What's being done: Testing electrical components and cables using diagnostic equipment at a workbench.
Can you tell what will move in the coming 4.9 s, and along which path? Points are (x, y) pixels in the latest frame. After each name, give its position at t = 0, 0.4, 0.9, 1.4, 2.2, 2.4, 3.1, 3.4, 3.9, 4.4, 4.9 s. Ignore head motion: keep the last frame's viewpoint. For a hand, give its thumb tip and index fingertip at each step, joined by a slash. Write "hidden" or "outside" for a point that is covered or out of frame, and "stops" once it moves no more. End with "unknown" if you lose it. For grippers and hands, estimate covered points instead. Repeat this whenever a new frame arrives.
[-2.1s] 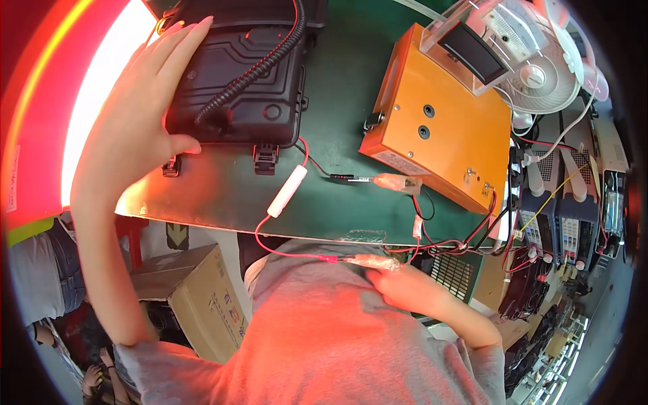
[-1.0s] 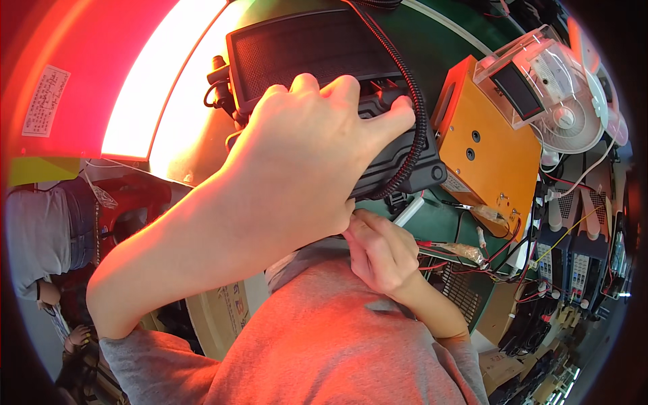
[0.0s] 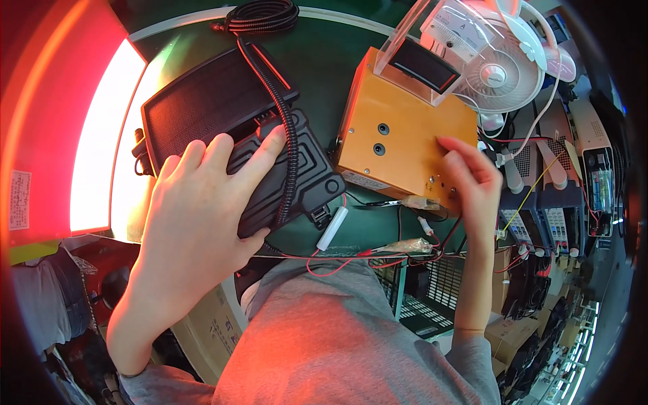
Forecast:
black plastic case with solar panel: (248, 157) (262, 150) (259, 143) (254, 155) (280, 181) stops
coiled black corrugated cable: (261, 16) (261, 16) (261, 16) (261, 16) (259, 21) outside (394, 56) (419, 63) (429, 72) (391, 54) (389, 57)
alligator clip on red lead: (407, 246) (407, 246) (407, 246) (416, 257) stops
left hand: (247, 231)/(276, 134) (239, 229)/(256, 135) (246, 231)/(258, 139) (252, 242)/(269, 149) (272, 57)/(255, 30) (276, 9)/(251, 12) (400, 53)/(385, 79) (434, 64)/(406, 84) (440, 112)/(417, 90) (398, 80)/(380, 91) (401, 87)/(382, 85)
right hand: (448, 163)/(447, 138) (302, 299)/(297, 278) (257, 258)/(268, 252) (410, 271)/(418, 247) (445, 199)/(451, 177) (443, 193)/(450, 171) (443, 192)/(452, 171) (443, 193)/(453, 171) (442, 194)/(453, 171) (432, 202)/(449, 174) (421, 217)/(448, 183)

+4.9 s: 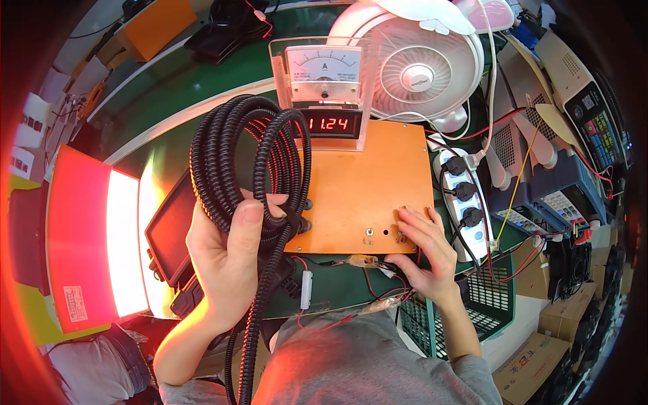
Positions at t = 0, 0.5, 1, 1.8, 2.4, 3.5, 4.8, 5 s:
black plastic case with solar panel: (177, 248) (177, 248) (177, 248) (221, 263) (181, 258) (146, 232) (195, 274) (195, 274)
coiled black corrugated cable: (248, 167) (243, 167) (247, 166) (220, 136) (226, 127) stops
alligator clip on red lead: (383, 304) (383, 304) (383, 304) (383, 304) (383, 304) (383, 304) (335, 320) (336, 323)
left hand: (253, 201)/(253, 195) (260, 183)/(266, 187) (278, 189)/(272, 176) (199, 295)/(193, 268) (155, 305)/(163, 281) (114, 259)/(117, 251) (318, 328)/(310, 323) (310, 332)/(302, 333)
right hand: (388, 258)/(401, 221) (387, 256)/(390, 218) (357, 254)/(350, 217) (229, 167)/(219, 137) (279, 191)/(262, 153) (370, 258)/(367, 227) (337, 325)/(328, 316) (341, 324)/(331, 318)

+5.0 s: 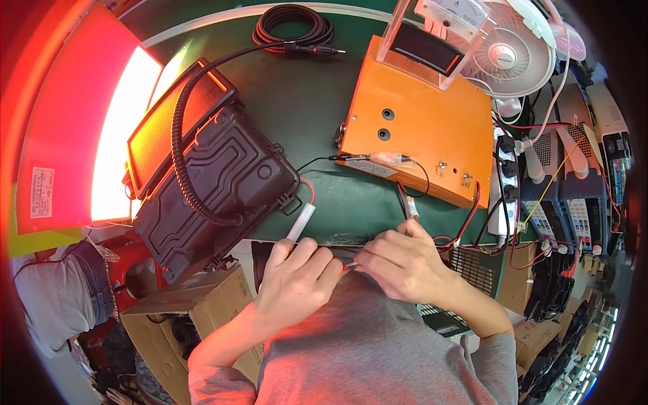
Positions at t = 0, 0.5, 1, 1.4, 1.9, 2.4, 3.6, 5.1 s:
black plastic case with solar panel: (208, 177) (208, 177) (208, 177) (217, 144) (213, 18) (159, 19) (150, 10) hidden
coiled black corrugated cable: (294, 29) (294, 29) (294, 29) (294, 27) outside outside outside hidden
black plastic case with solar panel: outside outside outside outside outside outside outside (220, 142)
alligator clip on black lead: (386, 159) (368, 190) (362, 165) (355, 136) stops
alligator clip on red lead: (362, 266) (348, 238) (332, 209) (332, 209) (332, 209) (332, 209) hidden hidden
left hand: (334, 270)/(326, 269) (335, 179)/(319, 147) (312, 207)/(310, 177) (225, 220)/(178, 145) (186, 23)/(204, 11) (151, 22)/(162, 14) outside/(168, 10) (297, 81)/(333, 70)
right hand: (369, 267)/(365, 256) (378, 196)/(383, 150) (402, 191)/(410, 161) (296, 68)/(302, 42) outside outside outside (283, 190)/(283, 166)

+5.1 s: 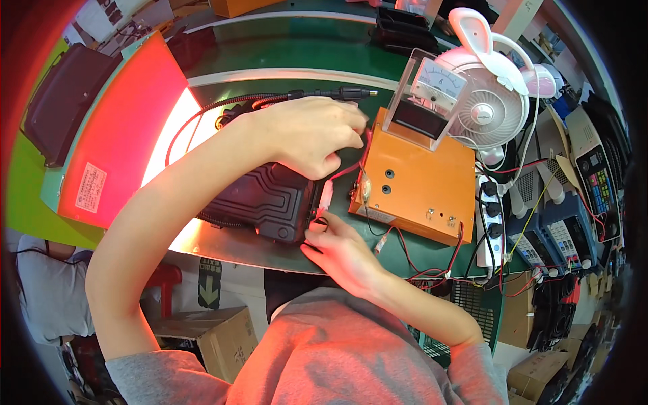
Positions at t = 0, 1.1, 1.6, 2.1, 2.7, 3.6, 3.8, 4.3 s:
alligator clip on black lead: (366, 189) (366, 189) (366, 189) (366, 189) (373, 192) (354, 264) stops
alligator clip on red lead: hidden (353, 246) (375, 245) (417, 253) (397, 228) (374, 301) stops
left hand: (324, 147)/(350, 139) (310, 270)/(316, 259) (326, 266)/(337, 248) (326, 271)/(334, 248) (339, 261)/(338, 251) stops
right hand: (309, 230)/(307, 212) (355, 256)/(355, 230) (374, 254)/(372, 241) (383, 238)/(393, 213) (380, 203)/(375, 185) (370, 274)/(366, 263) (373, 277)/(369, 267) (367, 272)/(363, 262)

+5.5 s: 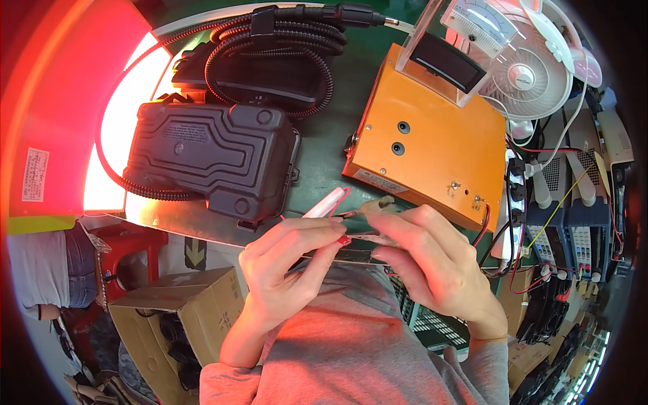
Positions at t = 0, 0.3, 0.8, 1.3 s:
alligator clip on red lead: (383, 240) (372, 241) (369, 241) (365, 238)

